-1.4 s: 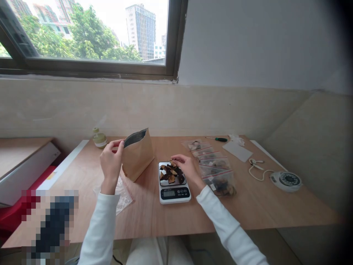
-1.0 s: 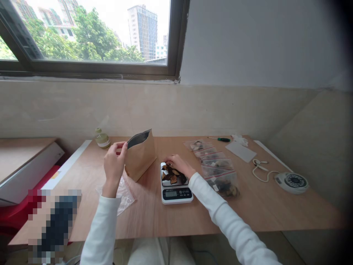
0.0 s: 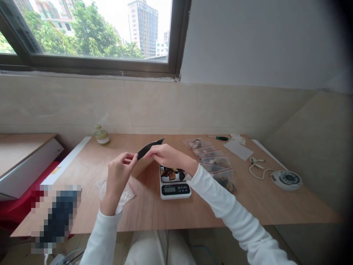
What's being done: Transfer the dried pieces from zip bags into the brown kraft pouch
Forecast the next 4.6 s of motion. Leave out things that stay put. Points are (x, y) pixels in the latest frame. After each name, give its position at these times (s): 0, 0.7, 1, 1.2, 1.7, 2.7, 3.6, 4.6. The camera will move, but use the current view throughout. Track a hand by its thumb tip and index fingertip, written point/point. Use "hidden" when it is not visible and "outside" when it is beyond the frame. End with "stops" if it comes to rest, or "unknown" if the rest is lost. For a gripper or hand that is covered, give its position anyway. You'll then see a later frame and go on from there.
brown kraft pouch: (145, 161) (143, 161) (140, 162) (143, 152) (142, 148) stops
clear zip bag with red seal: (120, 194) (120, 194) (120, 194) (120, 194) (114, 189) (152, 179) stops
left hand: (138, 156)/(137, 160) (141, 168)/(140, 170) (131, 151)/(129, 154) (127, 137)/(124, 139) (132, 185)/(127, 190) (138, 184)/(142, 190) (151, 180)/(153, 173) (147, 181)/(146, 170)
right hand: (154, 156)/(145, 162) (142, 163)/(140, 164) unknown

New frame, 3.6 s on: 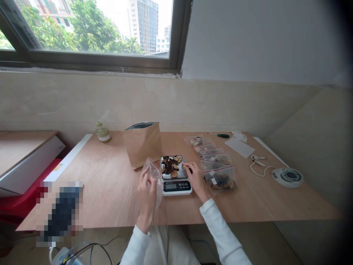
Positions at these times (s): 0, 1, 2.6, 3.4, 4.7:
clear zip bag with red seal: (153, 179) (153, 177) (131, 174) (138, 176) (137, 177)
bunch of dried brown pieces: (172, 166) (172, 166) (167, 163) (140, 175) (138, 179)
left hand: (152, 177)/(154, 170) (148, 177)/(147, 167) (127, 178)/(131, 171) (135, 179)/(133, 169) (134, 181)/(136, 174)
right hand: (185, 166)/(181, 164) (180, 168)/(181, 164) (165, 164)/(164, 164) (142, 163)/(139, 168) (163, 163)/(159, 161)

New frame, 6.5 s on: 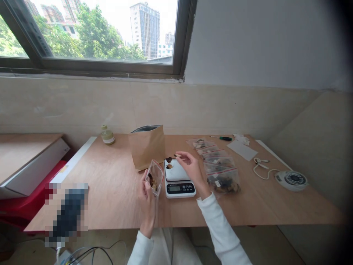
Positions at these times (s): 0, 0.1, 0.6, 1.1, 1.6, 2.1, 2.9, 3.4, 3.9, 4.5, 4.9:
clear zip bag with red seal: (154, 179) (156, 179) (155, 180) (156, 181) (152, 180) (152, 180) (152, 179) (160, 185) (166, 185) (169, 184) (160, 186)
bunch of dried brown pieces: (153, 182) (155, 180) (154, 183) (155, 183) (151, 183) (151, 183) (151, 180) (160, 191) (164, 192) (167, 188) (158, 189)
left hand: (148, 182)/(148, 172) (149, 181)/(149, 171) (147, 183)/(147, 173) (147, 183)/(148, 172) (142, 183)/(143, 173) (142, 182)/(143, 172) (145, 185)/(150, 179) (145, 179)/(147, 181) (146, 179)/(147, 178) (148, 177)/(149, 176) (155, 180)/(156, 177)
right hand: (178, 159)/(176, 154) (174, 163)/(169, 158) (193, 168)/(190, 167) (178, 160)/(173, 158) (168, 166)/(165, 159) (167, 159)/(166, 157) (153, 192)/(154, 173) (175, 176)/(167, 176) (187, 176)/(181, 178) (190, 175)/(185, 175) (159, 179)/(158, 173)

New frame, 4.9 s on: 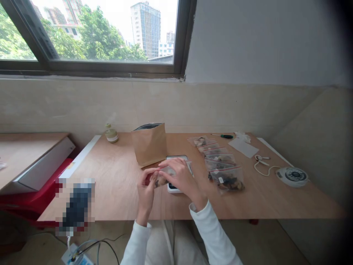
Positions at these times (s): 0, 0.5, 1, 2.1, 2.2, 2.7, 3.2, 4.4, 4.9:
clear zip bag with red seal: (162, 179) (159, 179) (160, 179) (164, 182) (164, 179) (165, 181) (165, 181) (226, 188) (223, 184)
bunch of dried brown pieces: (160, 182) (159, 180) (159, 181) (164, 185) (163, 181) (164, 185) (163, 186) (222, 193) (219, 189)
left hand: (157, 173)/(158, 171) (155, 174)/(156, 176) (152, 174)/(153, 173) (154, 176)/(154, 176) (153, 176)/(153, 176) (150, 174)/(151, 177) (148, 172)/(149, 177) (91, 193)/(65, 204) (93, 204)/(68, 213)
right hand: (161, 172)/(160, 167) (160, 169)/(158, 175) (163, 171)/(161, 176) (171, 172)/(169, 176) (172, 172)/(169, 174) (178, 170)/(175, 175) (182, 171)/(177, 174) (229, 184)/(227, 180) (227, 181)/(228, 180)

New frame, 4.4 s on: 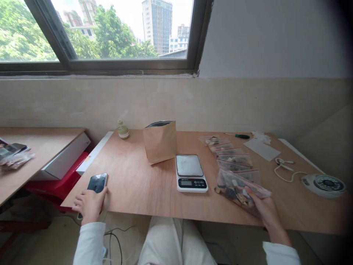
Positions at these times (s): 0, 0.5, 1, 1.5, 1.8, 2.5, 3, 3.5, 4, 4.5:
brown kraft pouch: (161, 142) (161, 142) (161, 142) (161, 142) (161, 142) (161, 142) (161, 142) (154, 152) stops
clear zip bag with red seal: (240, 191) (236, 186) (235, 180) (235, 180) (234, 180) (234, 179) (233, 178) (237, 180) (179, 182) (165, 181)
bunch of dried brown pieces: (236, 195) (232, 191) (230, 183) (231, 183) (230, 183) (230, 182) (228, 181) (233, 184) (181, 188) (177, 187)
left hand: (105, 185)/(83, 193) (107, 195)/(86, 202) (108, 194)/(86, 199) (110, 190)/(92, 193) (111, 186)/(93, 188) (145, 157)/(128, 147) (158, 155)/(154, 147) (151, 168)/(145, 159) (169, 177)/(174, 186) (162, 180)/(169, 184)
right hand: (244, 187)/(242, 182) (242, 183)/(243, 183) (242, 176)/(242, 175) (243, 178)/(242, 178) (242, 178)/(242, 178) (243, 177)/(241, 176) (244, 177)/(242, 176) (262, 181)/(248, 179) (194, 178)/(183, 177) (165, 184)/(165, 183)

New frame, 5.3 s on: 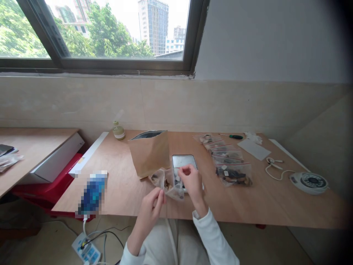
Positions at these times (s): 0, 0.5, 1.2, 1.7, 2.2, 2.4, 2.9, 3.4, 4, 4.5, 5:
clear zip bag with red seal: (167, 184) (160, 185) (161, 184) (159, 187) (155, 185) (154, 183) (152, 183) (152, 182) (153, 184) (154, 179) (153, 184)
bunch of dried brown pieces: (167, 186) (162, 189) (160, 184) (158, 183) (159, 176) (162, 172) (157, 119) (147, 134) hidden hidden hidden
left hand: (164, 194)/(165, 206) (148, 187)/(163, 177) (150, 178)/(154, 174) (148, 178)/(152, 173) (143, 182)/(149, 175) (143, 183)/(148, 175) (142, 183)/(149, 175) (144, 183)/(148, 177) (142, 184)/(147, 175) (143, 178)/(147, 171) (143, 175)/(146, 168)
right hand: (179, 170)/(180, 173) (175, 169)/(174, 167) (159, 191)/(154, 171) (155, 190)/(151, 176) (160, 181)/(153, 175) (160, 176)/(155, 169) (154, 121)/(154, 114) (152, 137)/(141, 134) (153, 142)/(147, 145) (157, 182)/(147, 184) (158, 196)/(145, 187)

